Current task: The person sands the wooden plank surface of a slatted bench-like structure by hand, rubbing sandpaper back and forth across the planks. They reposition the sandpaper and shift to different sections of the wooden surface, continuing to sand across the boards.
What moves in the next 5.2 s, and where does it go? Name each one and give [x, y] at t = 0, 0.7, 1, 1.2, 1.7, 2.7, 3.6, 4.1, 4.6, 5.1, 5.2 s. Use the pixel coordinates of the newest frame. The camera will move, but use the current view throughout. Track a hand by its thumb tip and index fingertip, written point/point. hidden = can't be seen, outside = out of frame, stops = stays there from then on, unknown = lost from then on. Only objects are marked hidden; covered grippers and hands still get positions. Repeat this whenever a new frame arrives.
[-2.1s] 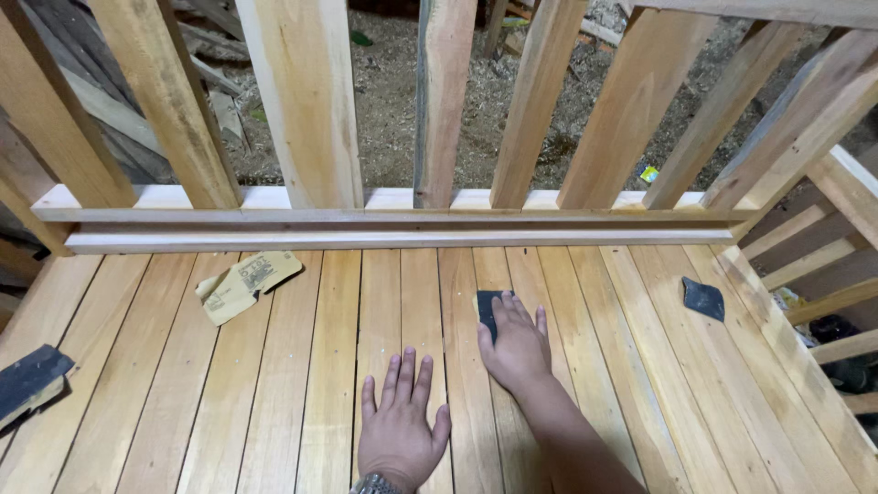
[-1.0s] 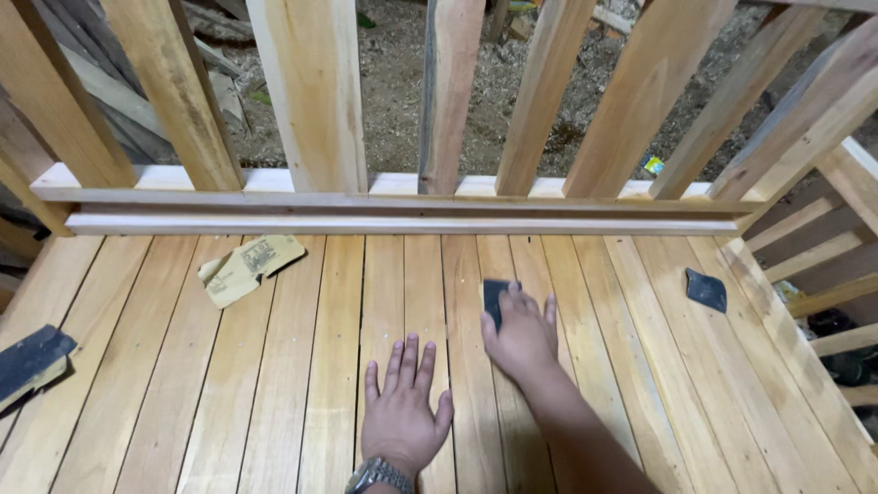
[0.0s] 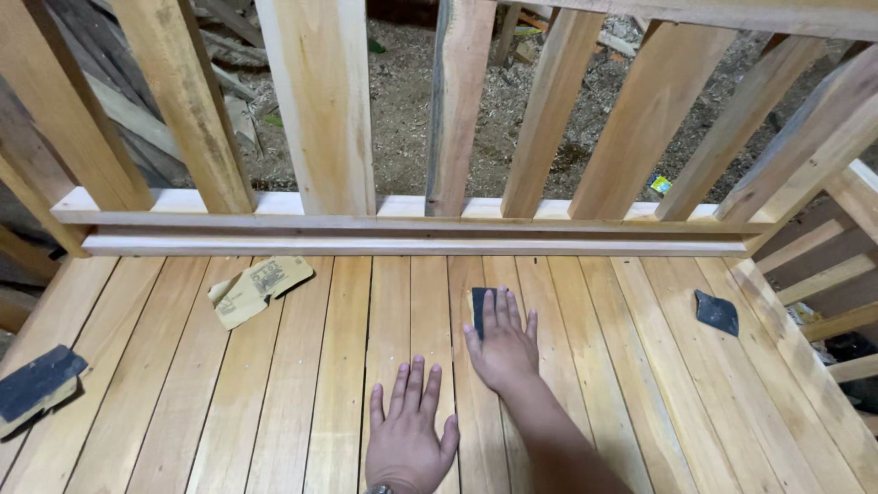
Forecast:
folded black sandpaper with tan backing: [487, 310] [474, 333] [463, 336] [454, 321] [485, 359] [477, 316] [483, 351] [477, 350] [491, 356] stops
left hand: [453, 413]/[432, 363] [448, 420]/[430, 361] [454, 415]/[433, 359] [452, 415]/[431, 359] [455, 424]/[434, 364] [453, 417]/[434, 363] [461, 423]/[453, 374] [462, 419]/[454, 369] stops
right hand: [468, 327]/[494, 292] [453, 355]/[480, 310] [443, 360]/[470, 311] [441, 343]/[455, 297] [454, 372]/[487, 338] [452, 337]/[469, 303] [471, 386]/[473, 339] [495, 367]/[472, 329] [485, 389]/[486, 363] [495, 378]/[471, 336] [491, 377]/[474, 345]

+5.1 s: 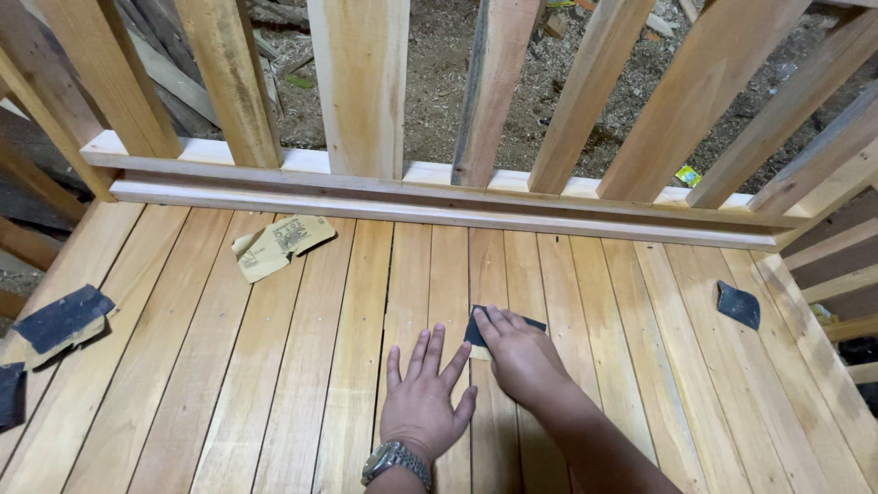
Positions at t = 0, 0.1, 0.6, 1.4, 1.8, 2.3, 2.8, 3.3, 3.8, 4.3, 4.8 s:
folded black sandpaper with tan backing: [502, 331] [503, 330] [509, 338] [501, 299] [499, 300] [496, 289] [493, 277] [494, 269] [498, 263] [509, 262] [518, 265]
left hand: [472, 388]/[466, 339] [472, 389]/[467, 339] [472, 390]/[463, 343] [468, 394]/[450, 336] [468, 392]/[448, 339] [473, 380]/[452, 324] [473, 363]/[452, 310] [474, 360]/[453, 307] [466, 372]/[446, 317] [459, 377]/[441, 327] [463, 374]/[446, 321]
right hand: [505, 354]/[484, 311] [500, 352]/[486, 320] [483, 363]/[481, 321] [467, 312]/[478, 281] [468, 316]/[477, 284] [465, 301]/[476, 272] [459, 289]/[473, 258] [462, 281]/[473, 254] [466, 272]/[479, 250] [477, 271]/[491, 249] [486, 271]/[501, 252]

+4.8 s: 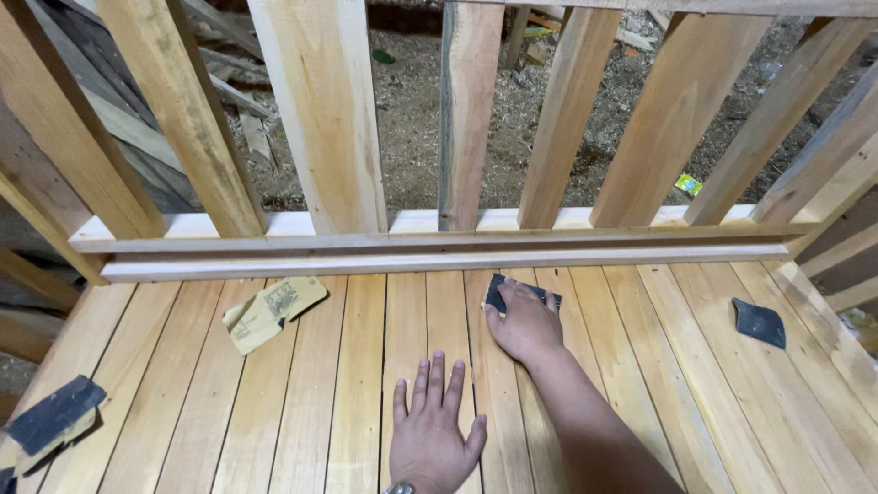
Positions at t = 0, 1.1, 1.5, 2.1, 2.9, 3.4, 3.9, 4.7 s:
folded black sandpaper with tan backing: [523, 298] [541, 291] [546, 301] [549, 297] [545, 343] [533, 341] [528, 343] [468, 349]
left hand: [477, 422]/[453, 366] [480, 411]/[454, 359] [480, 415]/[455, 358] [481, 410]/[455, 356] [487, 406]/[457, 350] [476, 415]/[453, 361] [472, 392]/[448, 351] [470, 373]/[477, 340]
right hand: [490, 308]/[504, 286] [507, 299]/[522, 278] [512, 307]/[529, 282] [515, 311]/[531, 281] [506, 367]/[523, 328] [496, 363]/[509, 325] [557, 312]/[539, 312] [519, 353]/[526, 316]

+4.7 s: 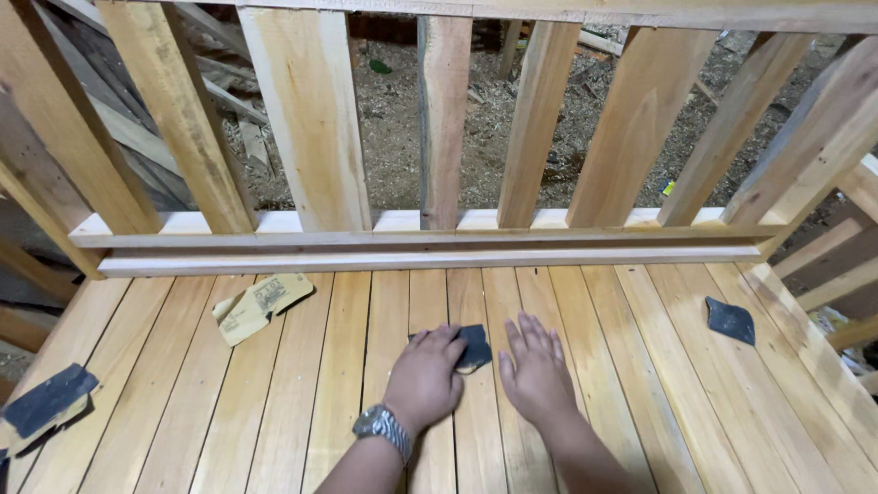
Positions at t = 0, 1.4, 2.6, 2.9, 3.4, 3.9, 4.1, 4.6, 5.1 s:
folded black sandpaper with tan backing: [453, 347] [426, 291] [424, 287] [437, 294] [467, 304] [441, 308] [429, 289] [421, 299] [426, 309]
left hand: [454, 371]/[462, 339] [457, 312]/[462, 282] [445, 295]/[453, 278] [466, 292]/[465, 286] [493, 313]/[494, 296] [462, 314]/[468, 297] [453, 293]/[456, 286] [445, 300]/[450, 289] [451, 317]/[455, 299]

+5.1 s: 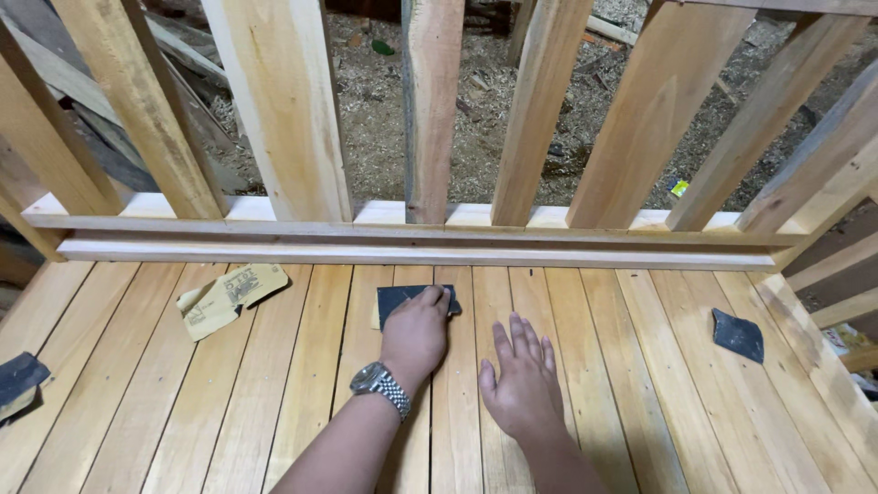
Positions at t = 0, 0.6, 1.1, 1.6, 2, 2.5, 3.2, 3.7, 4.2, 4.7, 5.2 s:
folded black sandpaper with tan backing: [414, 305] [422, 290] [422, 291] [421, 291] [420, 295] [430, 305] [441, 296] [449, 304] [460, 299] [468, 289] [475, 285]
left hand: [440, 315]/[446, 296] [445, 298]/[449, 279] [446, 294]/[449, 277] [442, 300]/[449, 276] [440, 304]/[448, 279] [454, 313]/[461, 290] [466, 307]/[470, 282] [476, 317]/[479, 291] [486, 316]/[490, 292] [492, 304]/[500, 281] [500, 301]/[507, 277]

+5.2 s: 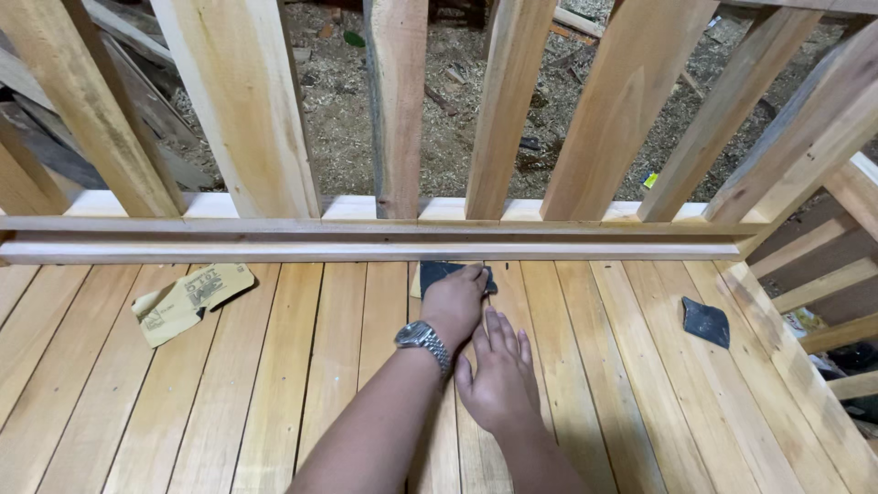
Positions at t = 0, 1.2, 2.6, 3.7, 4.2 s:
folded black sandpaper with tan backing: [453, 280] [407, 296] [385, 292] [394, 305] [395, 303]
left hand: [478, 295]/[484, 271] [428, 304]/[439, 285] [411, 297]/[419, 277] [416, 319]/[426, 295] [416, 314]/[427, 293]

